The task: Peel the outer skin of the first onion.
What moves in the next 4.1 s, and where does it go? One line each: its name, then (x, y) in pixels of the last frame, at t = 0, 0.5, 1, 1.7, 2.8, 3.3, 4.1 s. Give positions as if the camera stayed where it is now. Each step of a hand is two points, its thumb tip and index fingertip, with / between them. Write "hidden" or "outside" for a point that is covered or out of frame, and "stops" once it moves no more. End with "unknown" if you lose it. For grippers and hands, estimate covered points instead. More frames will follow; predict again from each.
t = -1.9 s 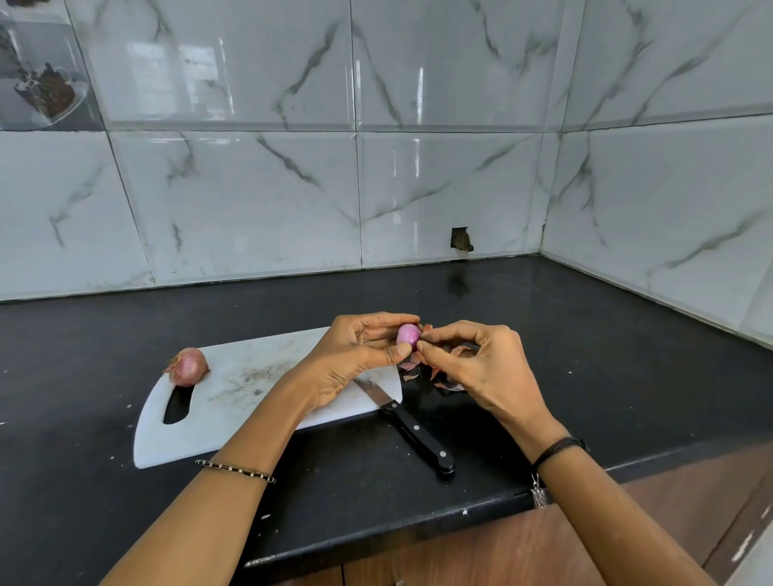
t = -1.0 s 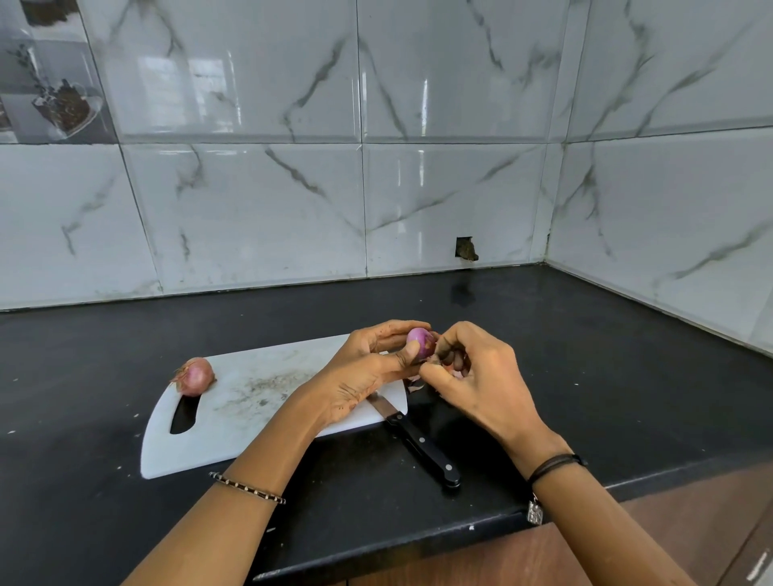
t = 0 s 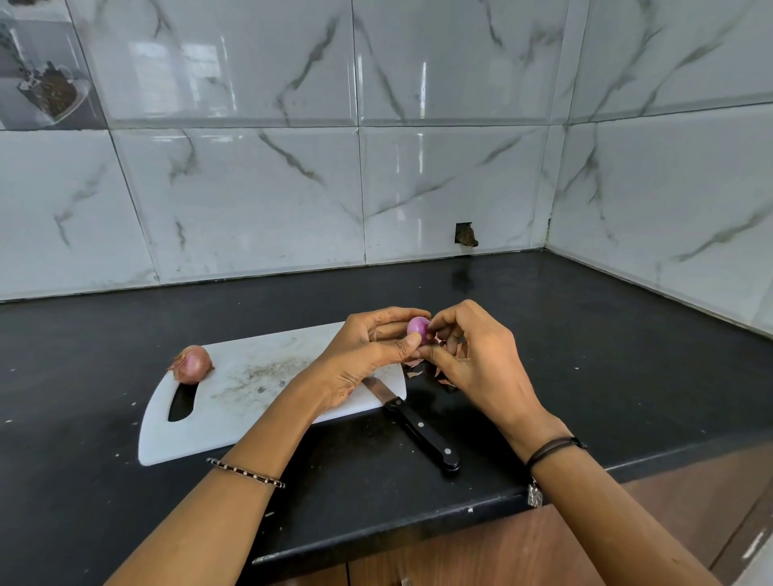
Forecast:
small purple onion: (420, 330) (421, 330) (413, 327) (418, 337) (401, 344) (396, 353) (395, 351)
left hand: (421, 338)/(425, 317) (422, 337)/(430, 318) (414, 343)/(422, 312) (423, 355)/(427, 320) (407, 313)/(410, 365) (399, 328)/(396, 370) (398, 328)/(394, 368)
right hand: (416, 350)/(430, 329) (412, 352)/(437, 328) (427, 336)/(423, 326) (413, 338)/(438, 355) (419, 335)/(412, 323) (413, 344)/(409, 334) (414, 344)/(411, 334)

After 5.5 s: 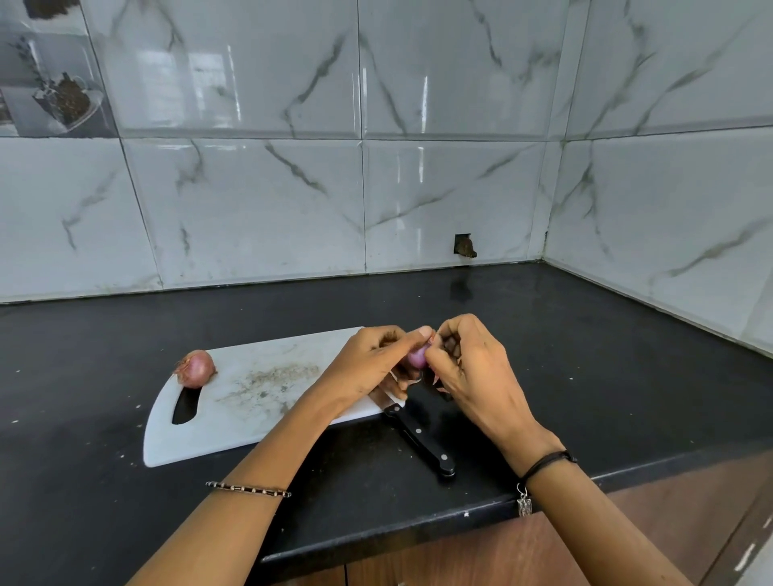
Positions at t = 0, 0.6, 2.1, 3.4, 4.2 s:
small purple onion: (419, 354) (419, 326) (422, 343) (411, 332) (420, 328)
left hand: (431, 329)/(421, 360) (416, 324)/(424, 312) (420, 328)/(435, 329) (403, 309)/(427, 324) (415, 323)/(434, 313)
right hand: (426, 345)/(438, 348) (442, 331)/(438, 322) (426, 342)/(439, 347) (417, 345)/(419, 317) (427, 342)/(431, 334)

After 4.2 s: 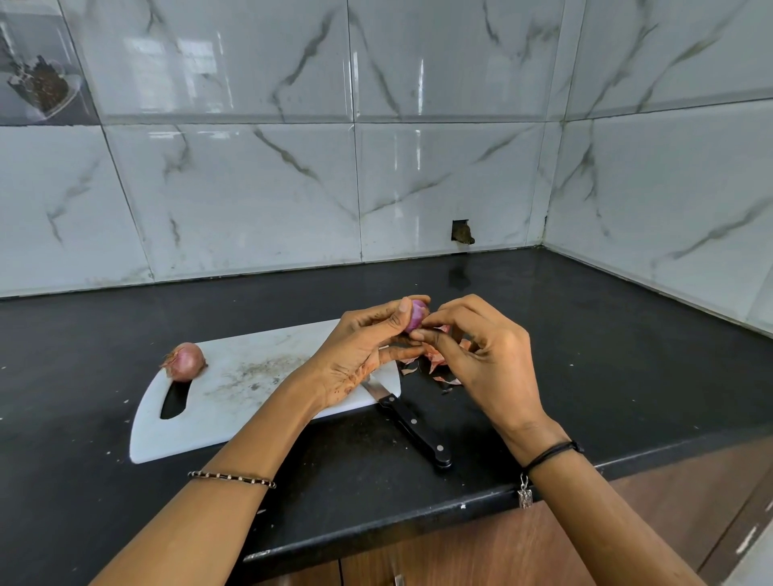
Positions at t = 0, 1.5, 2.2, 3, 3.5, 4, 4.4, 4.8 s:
small purple onion: (414, 315) (416, 318) (415, 314) (404, 323) (386, 340) (388, 355) (386, 346) (388, 356)
left hand: (409, 310)/(429, 300) (413, 316)/(429, 304) (411, 310)/(427, 306) (406, 288)/(428, 318) (406, 306)/(395, 357) (405, 324)/(397, 361) (400, 317)/(386, 353) (397, 337)/(383, 354)
right hand: (422, 330)/(426, 321) (425, 335)/(429, 327) (423, 333)/(423, 328) (403, 338)/(419, 314) (408, 343)/(402, 332) (402, 361)/(408, 354) (398, 354)/(391, 339) (404, 354)/(409, 355)

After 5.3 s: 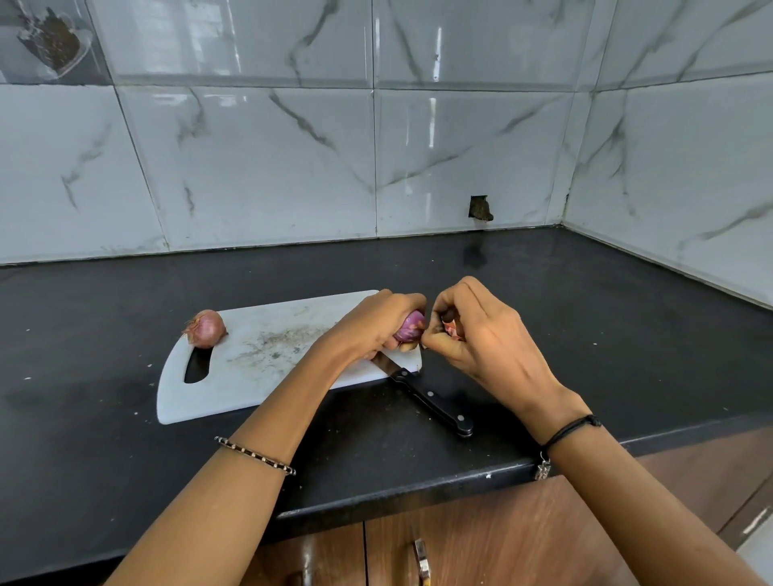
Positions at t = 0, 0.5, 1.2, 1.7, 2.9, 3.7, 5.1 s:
small purple onion: (411, 326) (409, 318) (442, 292) (444, 291) (423, 284) (426, 297) (430, 303)
left hand: (418, 316)/(417, 334) (418, 293)/(415, 331) (438, 278)/(458, 278) (440, 289)/(455, 269) (427, 276)/(434, 261) (440, 325)/(426, 283) (431, 314)/(437, 294)
right hand: (431, 323)/(441, 317) (428, 317)/(424, 309) (433, 313)/(456, 290) (434, 313)/(457, 292) (430, 314)/(448, 316) (443, 303)/(437, 285) (433, 316)/(444, 304)

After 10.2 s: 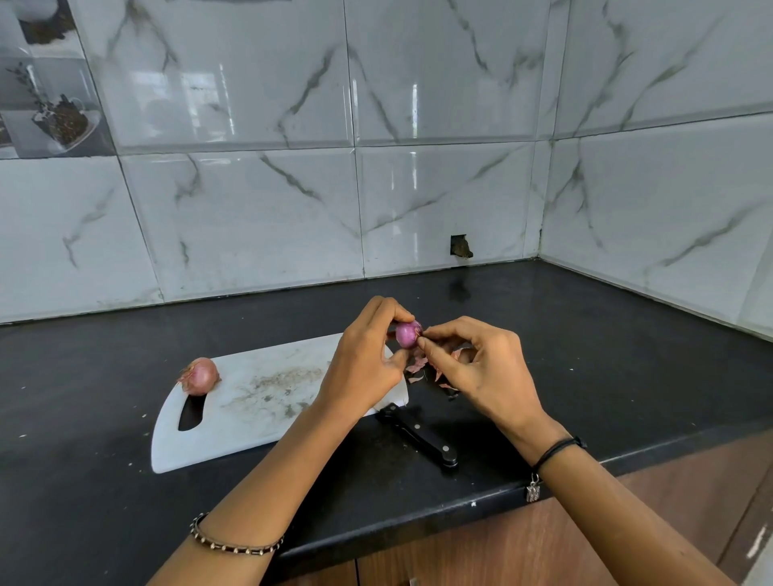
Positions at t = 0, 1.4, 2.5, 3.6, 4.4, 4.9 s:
small purple onion: (408, 335) (427, 340) (435, 351) (415, 334) (416, 325) (413, 334)
left hand: (414, 347)/(407, 324) (435, 353)/(433, 311) (437, 366)/(438, 341) (424, 351)/(418, 314) (424, 339)/(420, 309) (418, 353)/(419, 314)
right hand: (425, 342)/(424, 334) (447, 326)/(442, 332) (447, 328)/(440, 332) (461, 342)/(455, 333) (432, 331)/(427, 313) (429, 346)/(427, 337)

